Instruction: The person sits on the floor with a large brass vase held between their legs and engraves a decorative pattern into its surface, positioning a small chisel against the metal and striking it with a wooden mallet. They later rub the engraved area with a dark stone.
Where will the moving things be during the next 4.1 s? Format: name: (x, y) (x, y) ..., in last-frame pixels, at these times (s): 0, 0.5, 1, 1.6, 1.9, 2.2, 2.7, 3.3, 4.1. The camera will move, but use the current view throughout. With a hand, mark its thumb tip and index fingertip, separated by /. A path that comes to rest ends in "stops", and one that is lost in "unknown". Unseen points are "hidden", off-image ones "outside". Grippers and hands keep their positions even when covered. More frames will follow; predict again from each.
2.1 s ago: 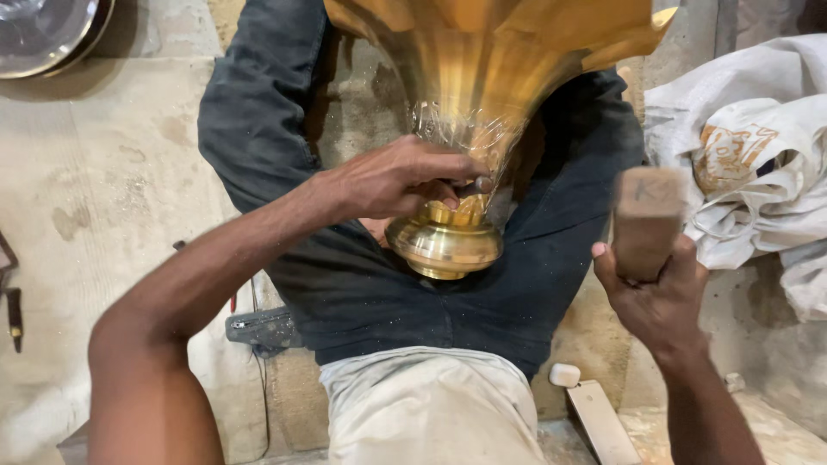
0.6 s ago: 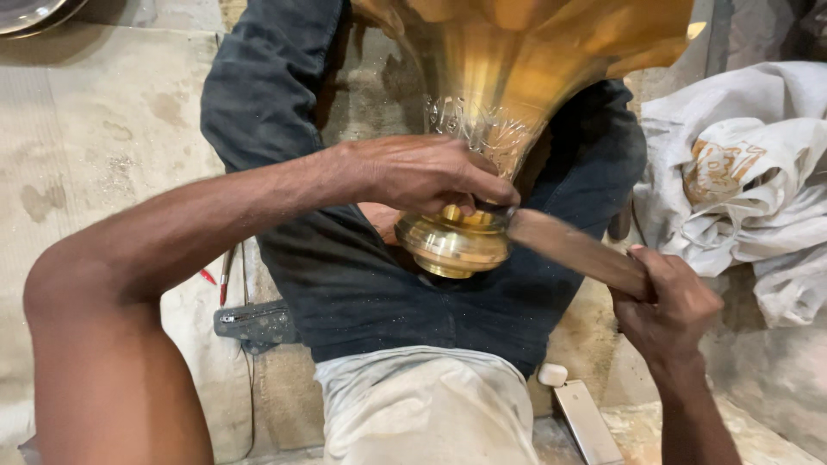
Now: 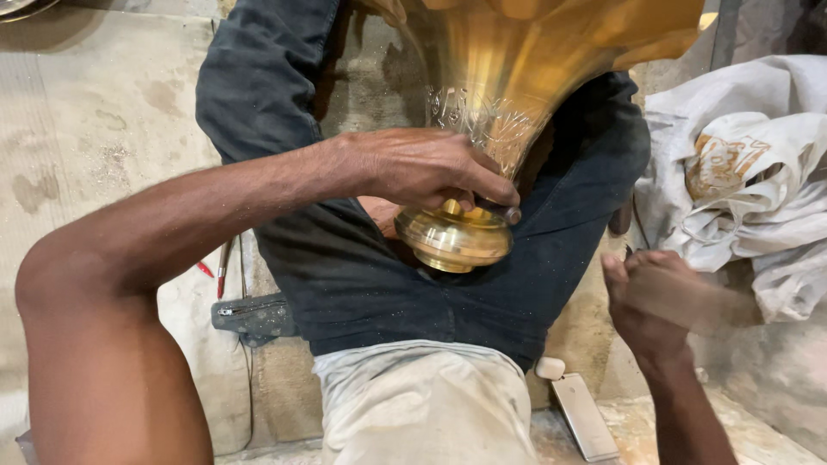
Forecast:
wooden mallet: (685, 300) (643, 260) (587, 244) (666, 290) (633, 208) (595, 150) (549, 129) (554, 114) (569, 153)
small metal chisel: (496, 209) (496, 203) (489, 204) (489, 211) (472, 125) (462, 152) (451, 159) (466, 169) (448, 179)
left hand: (469, 210)/(519, 210) (473, 204)/(516, 207) (464, 207)/(508, 208) (459, 207)/(506, 209) (466, 168)/(485, 149) (463, 178)/(477, 135) (461, 177)/(469, 148) (464, 188)/(475, 152) (468, 181)/(470, 156)
right hand: (620, 263)/(629, 274) (616, 262)/(632, 279) (620, 261)/(645, 252) (623, 255)/(647, 249) (615, 241)/(654, 233) (616, 189)/(645, 144) (611, 155)/(604, 112) (634, 142)/(627, 96) (629, 168)/(628, 142)

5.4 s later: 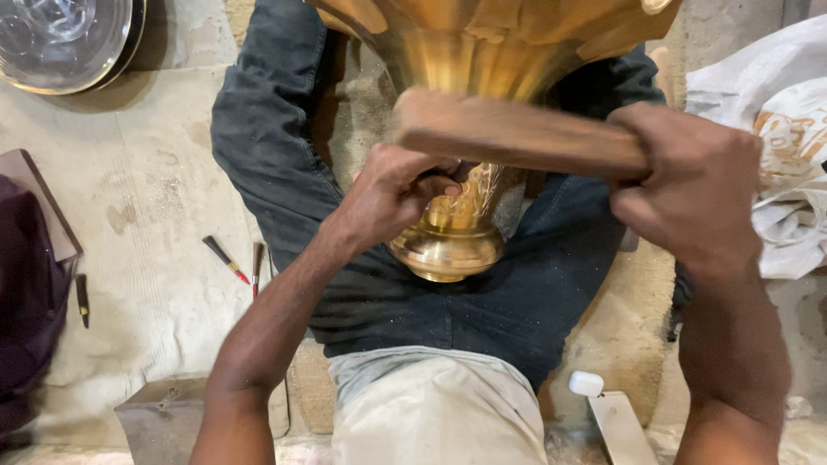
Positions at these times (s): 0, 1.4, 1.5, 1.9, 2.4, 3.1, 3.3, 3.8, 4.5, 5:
wooden mallet: (543, 138) (648, 120) (532, 156) (563, 138) (569, 125) (541, 97) (602, 77) (508, 77) (501, 100) (495, 107)
small metal chisel: (452, 172) (461, 167) (442, 177) (456, 170) (455, 175) (432, 148) (431, 146) (434, 148) (449, 158) (456, 160)
left hand: (443, 175)/(469, 156) (444, 183)/(468, 158) (448, 181)/(469, 158) (454, 191)/(463, 160) (452, 195)/(458, 170) (440, 177)/(442, 137) (440, 167)/(443, 136) (426, 174)/(434, 137) (455, 182)/(450, 144) (456, 176)/(457, 141)
right hand: (607, 163)/(608, 134) (590, 157)/(605, 136) (596, 167)/(607, 142) (607, 174)/(610, 148) (605, 192)/(604, 149) (600, 146)/(609, 113) (571, 132)/(591, 106) (567, 142)/(569, 105) (566, 157)/(589, 103) (580, 108)/(579, 78)

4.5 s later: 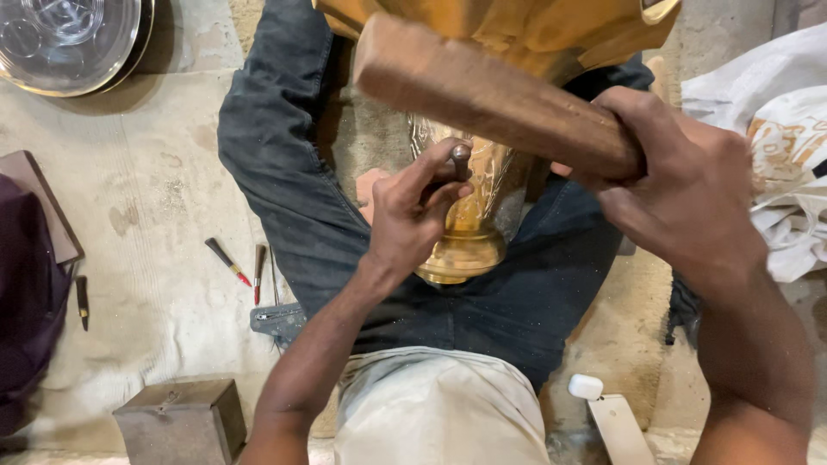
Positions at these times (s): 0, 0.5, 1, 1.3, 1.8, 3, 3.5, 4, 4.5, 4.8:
wooden mallet: (514, 106) (508, 113) (522, 136) (523, 102) (562, 82) (553, 125) (546, 144) (548, 150) (536, 157) (578, 129)
small metal chisel: (460, 161) (467, 163) (458, 173) (463, 163) (461, 163) (461, 168) (455, 181) (455, 183) (454, 189) (464, 179)
left hand: (466, 185)/(462, 148) (466, 180)/(469, 145) (466, 183)/(462, 172) (465, 182)/(460, 159) (457, 181)/(462, 156) (461, 186)/(460, 160) (461, 190)/(460, 162) (456, 190)/(460, 158) (458, 195)/(460, 168) (441, 197)/(461, 175)
right hand: (576, 161)/(600, 109) (590, 115)/(590, 86) (608, 146)/(597, 114) (608, 158)/(600, 119) (608, 167)/(609, 120) (614, 163)/(611, 125) (618, 170)/(619, 138) (611, 171)/(617, 147) (611, 184)/(610, 157) (602, 174)/(603, 151)

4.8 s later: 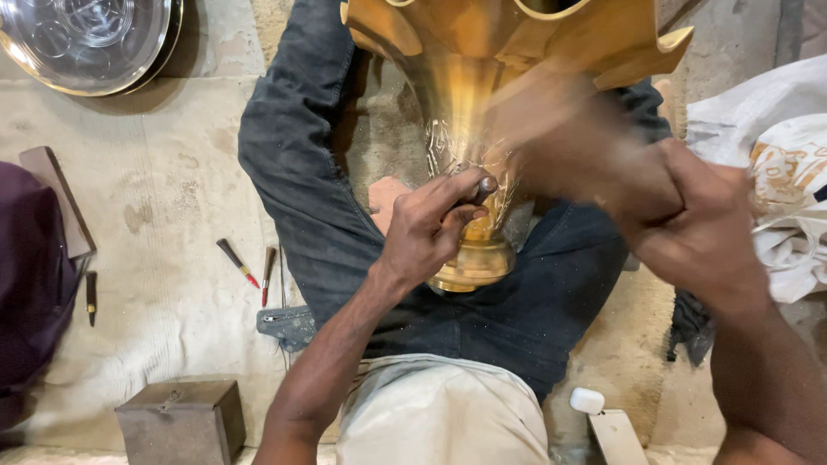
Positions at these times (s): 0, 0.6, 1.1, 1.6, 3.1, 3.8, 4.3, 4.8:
large brass vase: (473, 106) (473, 106) (473, 106) (473, 106) (505, 98) (493, 117) stops
wooden mallet: (594, 149) (546, 203) (557, 168) (581, 157) (657, 21) (533, 146) (508, 147) (528, 145)
small metal chisel: (482, 191) hidden hidden (474, 164) (386, 176) (443, 187) (445, 186) (464, 189)
left hand: (459, 207)/(480, 187) (463, 210)/(483, 193) (481, 189)/(504, 163) (482, 175)/(481, 156) (405, 171)/(376, 145) (453, 212)/(463, 175) (452, 213)/(460, 177) (460, 213)/(474, 181)
right hand: (617, 192)/(618, 170) (625, 233)/(625, 195) (623, 187)/(627, 170) (649, 205)/(665, 177) (590, 90)/outside (591, 179)/(594, 121) (602, 186)/(578, 139) (614, 190)/(605, 147)

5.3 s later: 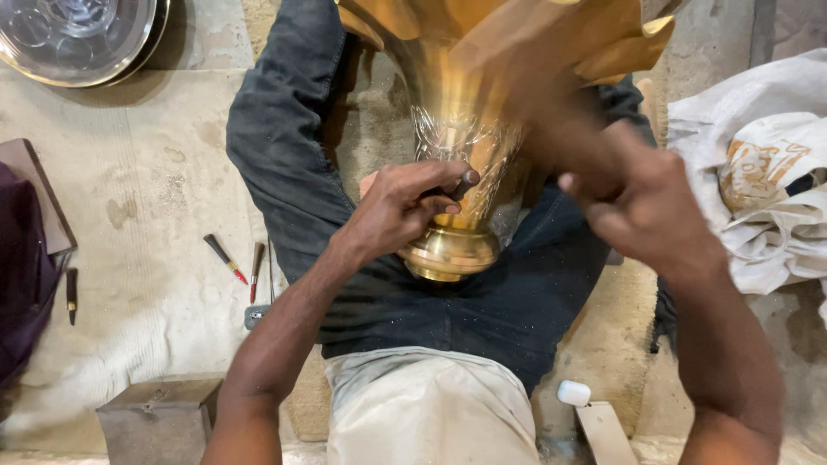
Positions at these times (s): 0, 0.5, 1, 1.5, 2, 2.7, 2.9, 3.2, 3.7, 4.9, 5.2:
wooden mallet: (556, 116) (539, 174) (527, 172) (552, 167) (590, 222) (586, 253) (565, 247) (610, 249) (647, 276) (662, 268) (557, 246)
small metal chisel: (463, 185) (444, 195) (446, 194) (460, 189) (499, 206) (503, 219) (499, 219) (506, 217) (508, 221) (511, 217) (502, 219)
left hand: (447, 200)/(471, 176) (453, 202)/(468, 177) (455, 204)/(463, 184) (458, 211)/(463, 190) (472, 215)/(515, 202) (478, 217)/(523, 220) (474, 223)/(517, 216) (478, 220)/(519, 214) (481, 224)/(526, 222) (485, 223)/(524, 213) (493, 227)/(525, 218)
right hand: (572, 182)/(589, 161) (590, 196)/(595, 171) (602, 197)/(604, 184) (616, 210)/(617, 190) (550, 277)/(588, 252) (538, 296)/(568, 284) (532, 293)/(563, 280) (542, 291)/(577, 274) (541, 294)/(586, 273) (549, 295)/(594, 273) (545, 297)/(583, 275)

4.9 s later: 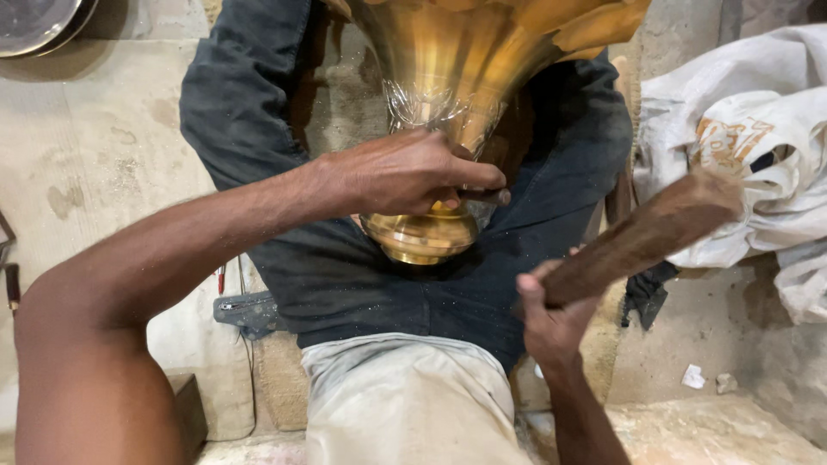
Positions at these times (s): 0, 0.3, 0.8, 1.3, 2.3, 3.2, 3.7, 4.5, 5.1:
large brass vase: (447, 78) (447, 78) (447, 78) (447, 78) (447, 78) (447, 78) (458, 62) (451, 65) (451, 65)
wooden mallet: (633, 243) (531, 224) (589, 189) (498, 119) (554, 122) (710, 6) outside (552, 117) (488, 137)
small metal chisel: (485, 195) (476, 197) (441, 136) (426, 149) (458, 170) (328, 134) (342, 142) (433, 150) (412, 163)
left hand: (459, 201)/(498, 191) (467, 205)/(499, 196) (437, 157)/(456, 114) (424, 164)/(437, 122) (432, 185)/(468, 152) (352, 141)/(317, 108) (357, 139)/(325, 120) (431, 175)/(444, 142) (428, 174)/(433, 147)
right hand: (523, 274)/(567, 250) (520, 276)/(557, 253) (543, 243)/(592, 217) (572, 168)/(557, 99) (574, 179)/(595, 134) (606, 70)/(685, 1) (559, 14)/outside (561, 184)/(595, 128) (557, 161)/(539, 112)

